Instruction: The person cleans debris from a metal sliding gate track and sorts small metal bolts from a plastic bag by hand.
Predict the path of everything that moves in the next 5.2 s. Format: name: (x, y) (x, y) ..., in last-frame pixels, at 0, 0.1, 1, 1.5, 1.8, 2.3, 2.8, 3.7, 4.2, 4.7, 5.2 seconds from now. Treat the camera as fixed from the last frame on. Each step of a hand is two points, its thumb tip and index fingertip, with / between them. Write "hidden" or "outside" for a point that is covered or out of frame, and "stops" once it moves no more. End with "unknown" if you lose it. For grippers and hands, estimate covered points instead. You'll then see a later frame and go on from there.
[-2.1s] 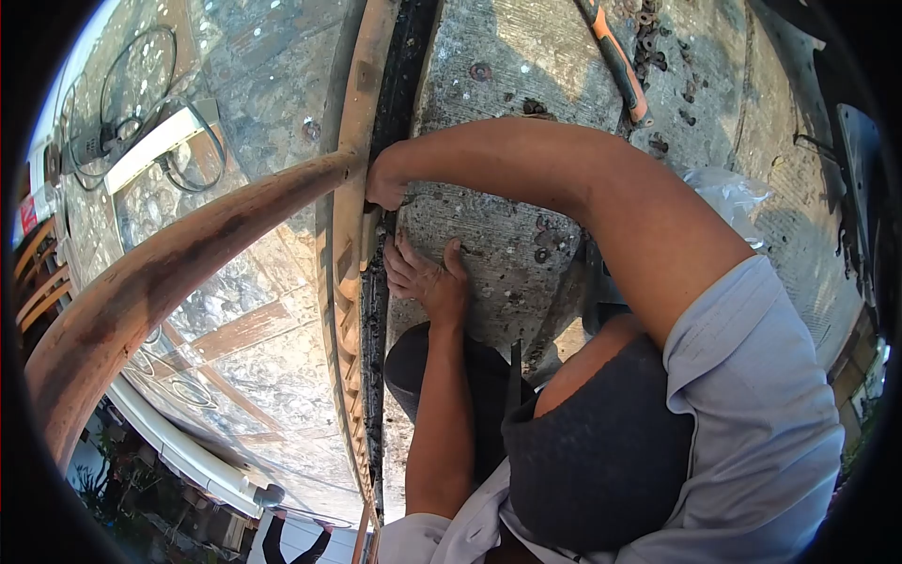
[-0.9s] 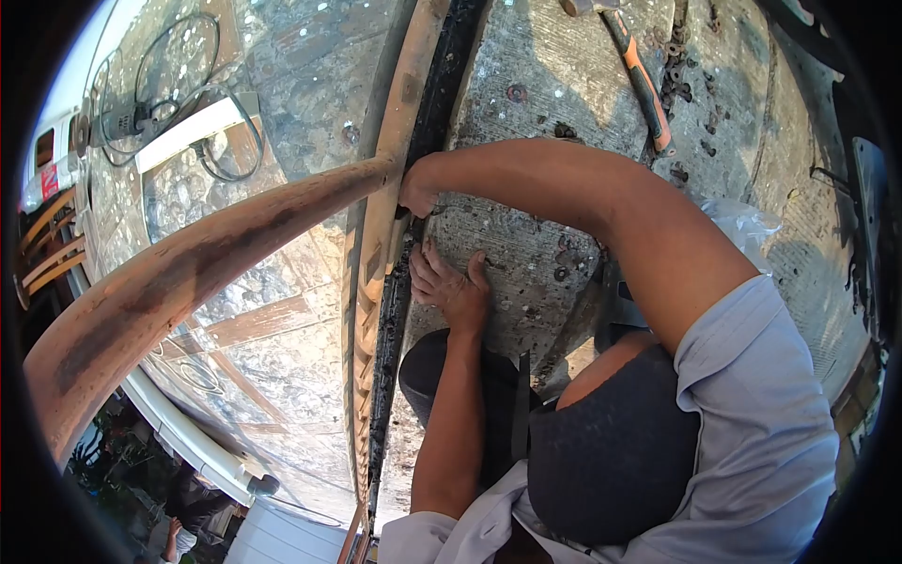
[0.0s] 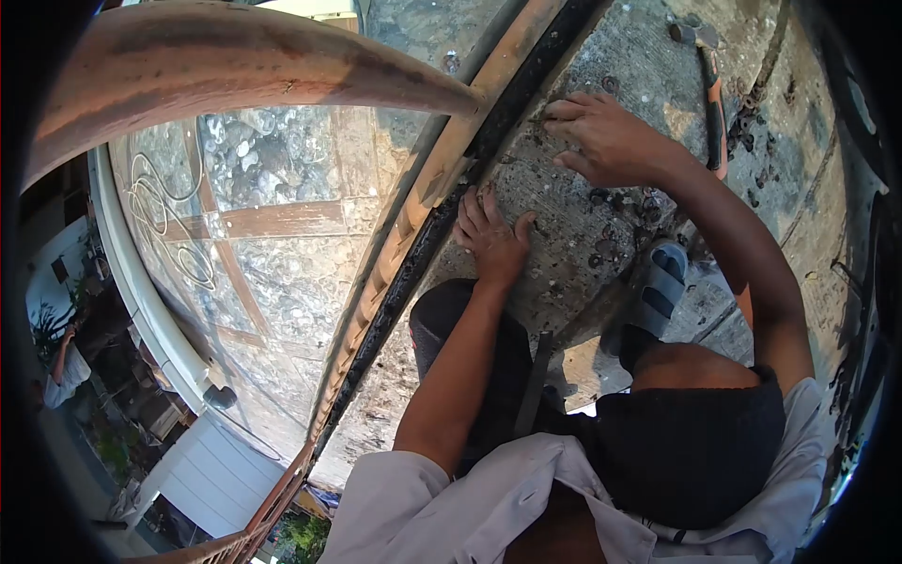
clear plastic bag of bolts: (700, 250) (700, 250) (745, 286) (744, 295) (748, 331) (583, 309) (529, 321) (521, 270) (549, 252) (543, 282) (539, 281)
left hand: (530, 215)/(487, 188) (530, 216)/(487, 189) (746, 315)/(725, 277) (724, 290)/(710, 266) (708, 330)/(706, 335) (537, 322)/(545, 314) (522, 324)/(521, 317) (495, 251)/(507, 240) (500, 245)/(519, 247) (497, 280)/(508, 268) (492, 278)/(504, 267)
right hand: (561, 158)/(553, 127) (625, 181)/(621, 145) (771, 276)/(765, 290) (778, 298)/(773, 321) (777, 331)/(772, 350) (624, 292)/(647, 298) (544, 322)/(559, 276) (544, 303)/(550, 282) (576, 202)/(568, 202) (596, 196)/(613, 146) (608, 191)/(601, 174)

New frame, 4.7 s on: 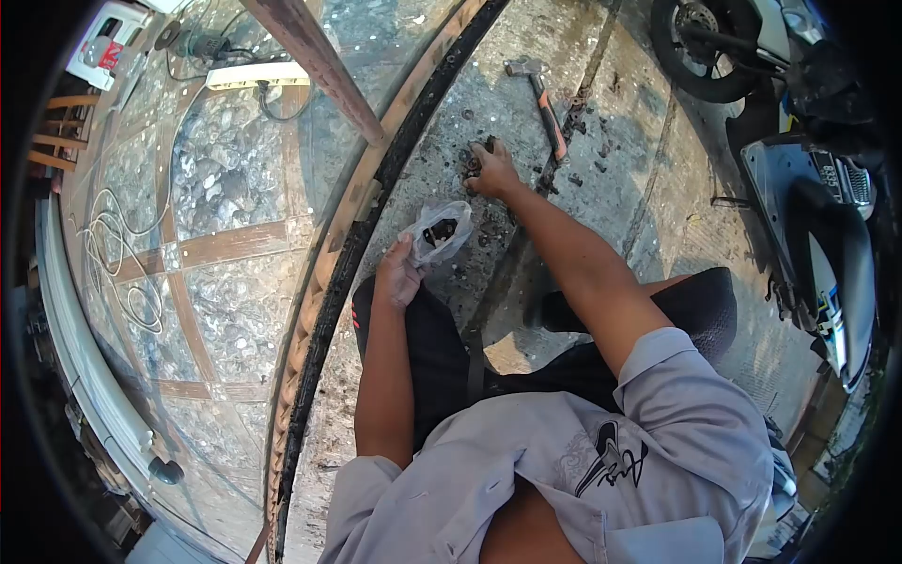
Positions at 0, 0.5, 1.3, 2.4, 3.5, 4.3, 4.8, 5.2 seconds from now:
handful of rusty bolts and washers: (475, 168) (473, 174) (471, 173) (467, 144) (496, 189) (455, 187) hidden hidden
handful of rusty bolts: hidden hidden hidden hidden hidden hidden (508, 231) (487, 192)
right hand: (468, 184)/(473, 149) (476, 180)/(470, 171) (458, 188)/(459, 177) (458, 154)/(454, 145) (500, 202)/(505, 180) (446, 206)/(444, 194) (498, 239)/(508, 229) (479, 201)/(484, 193)

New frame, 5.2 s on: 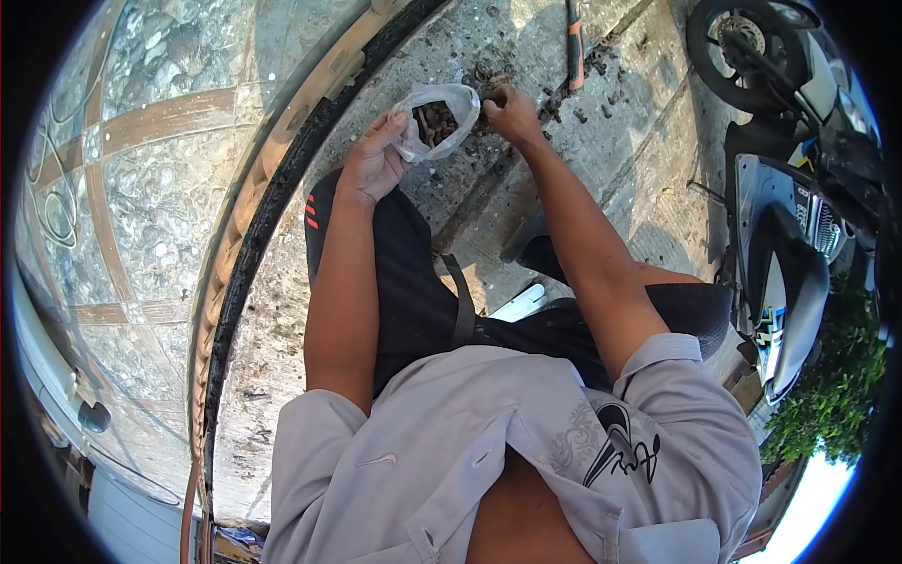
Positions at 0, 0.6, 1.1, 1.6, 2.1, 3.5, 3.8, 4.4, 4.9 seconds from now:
clear plastic bag of bolts: (435, 123) (438, 125) (437, 123) (437, 123) (434, 124) (434, 123) (443, 126) (423, 112) (429, 141)
handful of rusty bolts: (496, 97) (502, 97) (503, 126) (491, 129) (487, 83) (473, 97) hidden hidden hidden
left hand: (399, 114)/(409, 110) (397, 115)/(407, 110) (399, 114)/(406, 113) (400, 113)/(409, 108) (398, 113)/(408, 108) (399, 111)/(407, 108) (423, 127)/(430, 124) (438, 147)/(444, 149) (408, 124)/(412, 124)
right hand: (484, 105)/(490, 98) (494, 104)/(500, 98) (499, 136)/(502, 124) (489, 139)/(490, 125) (467, 90)/(474, 81) (461, 103)/(451, 89) (436, 76)/(434, 66) (335, 160)/(330, 162) (405, 118)/(404, 109)

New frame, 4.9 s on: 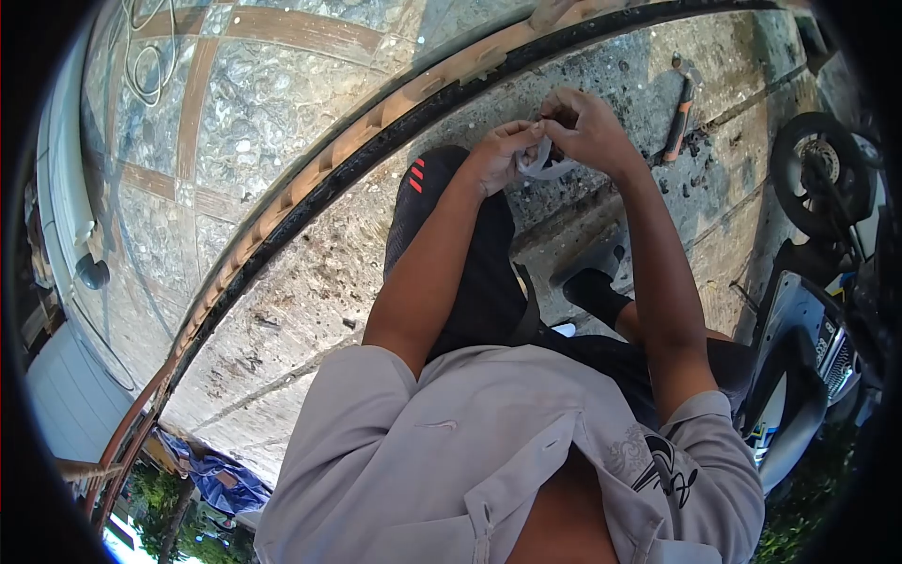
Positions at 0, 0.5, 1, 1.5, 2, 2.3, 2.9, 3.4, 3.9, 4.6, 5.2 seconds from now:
handful of rusty bolts: hidden hidden hidden hidden hidden hidden (613, 142) (600, 123) (605, 132) hidden hidden
handful of small rusty metal parts: hidden hidden hidden hidden hidden hidden hidden hidden hidden (591, 117) (641, 112)
left hand: (537, 133)/(539, 135) (474, 138)/(470, 128) (441, 103)/(430, 96) (425, 122)/(423, 138) (464, 154)/(456, 139) (485, 159)/(475, 145) (535, 143)/(534, 148) (536, 146)/(537, 140) (534, 139)/(537, 135) (514, 139)/(519, 138) (518, 137)/(522, 133)
right hand: (543, 126)/(543, 119) (606, 169)/(602, 148) (677, 243)/(680, 210) (709, 260)/(716, 224) (668, 188)/(671, 170) (668, 141)/(669, 135) (612, 141)/(615, 136) (596, 131)/(595, 123) (593, 139)/(592, 119) (588, 122)/(590, 113) (636, 113)/(637, 109)

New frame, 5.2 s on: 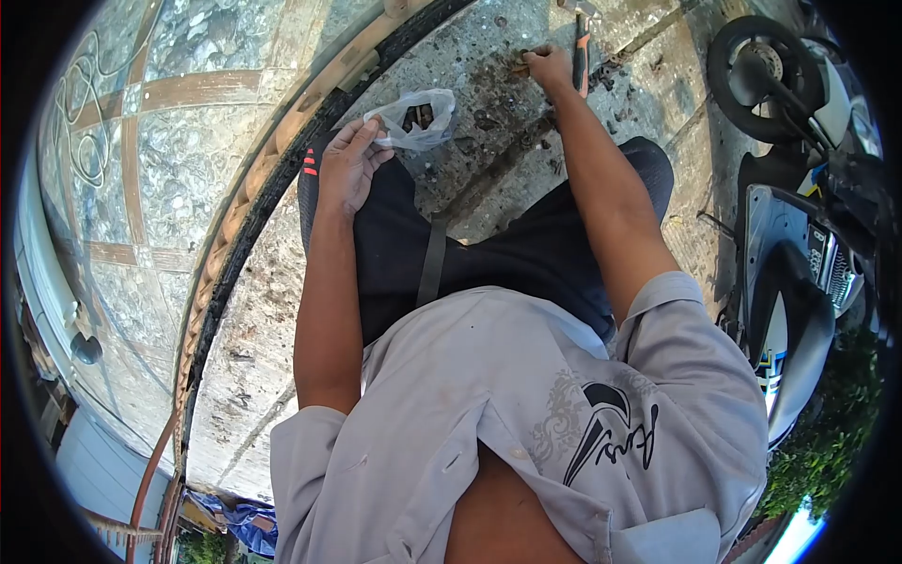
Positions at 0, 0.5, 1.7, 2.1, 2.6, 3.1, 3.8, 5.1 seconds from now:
clear plastic bag of bolts: (417, 120) (418, 119) (417, 121) (413, 126) (422, 118) (423, 118) (425, 117) (435, 115)
handful of small rusty metal parts: (527, 59) (519, 78) (483, 116) (416, 114) hidden hidden hidden hidden
left hand: (371, 123)/(378, 118) (372, 123)/(378, 119) (374, 125)/(383, 117) (385, 127)/(395, 113) (385, 122)/(394, 108) (384, 125)/(393, 111) (388, 122)/(397, 110) (396, 126)/(406, 127)
right hand: (521, 61)/(523, 58) (514, 87)/(514, 75) (483, 121)/(481, 113) (414, 114)/(412, 98) (500, 164)/(507, 152) (473, 141)/(485, 137) (539, 140)/(545, 134) (472, 91)/(475, 81)

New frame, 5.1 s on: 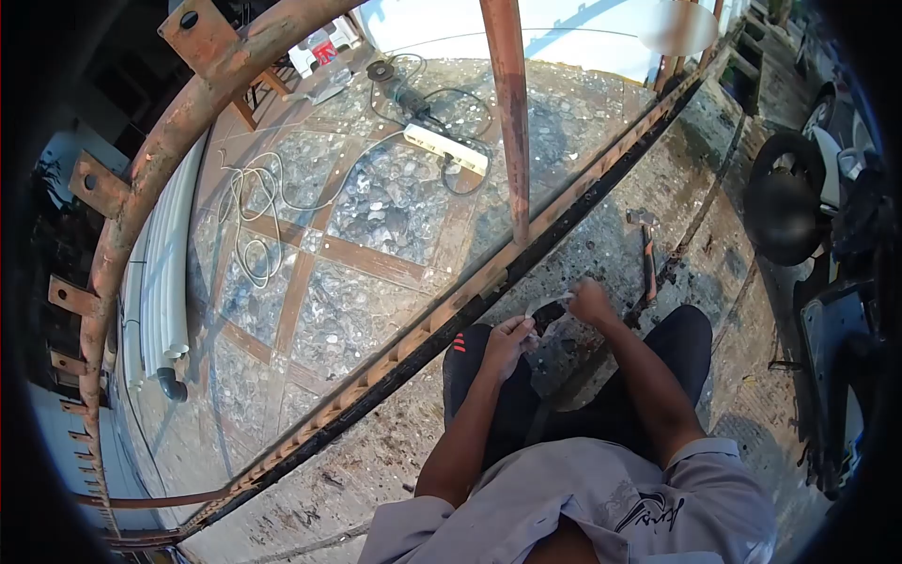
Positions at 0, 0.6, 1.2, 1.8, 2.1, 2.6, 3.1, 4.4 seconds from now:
clear plastic bag of bolts: (548, 319) (556, 325) (551, 300) stops
left hand: (527, 322)/(532, 323) (548, 326)/(548, 336) (535, 286)/(536, 298) (508, 247)/(496, 247) (537, 130)/(516, 136) (520, 137)/(514, 151) (526, 134)/(522, 150) (545, 297)/(544, 300)
right hand: (572, 301)/(574, 293) (577, 296)/(576, 291) (617, 263)/(620, 255) (666, 333)/(670, 327) (654, 323)/(658, 318) (631, 319)/(638, 311) (649, 313)/(653, 306) (551, 300)/(559, 294)

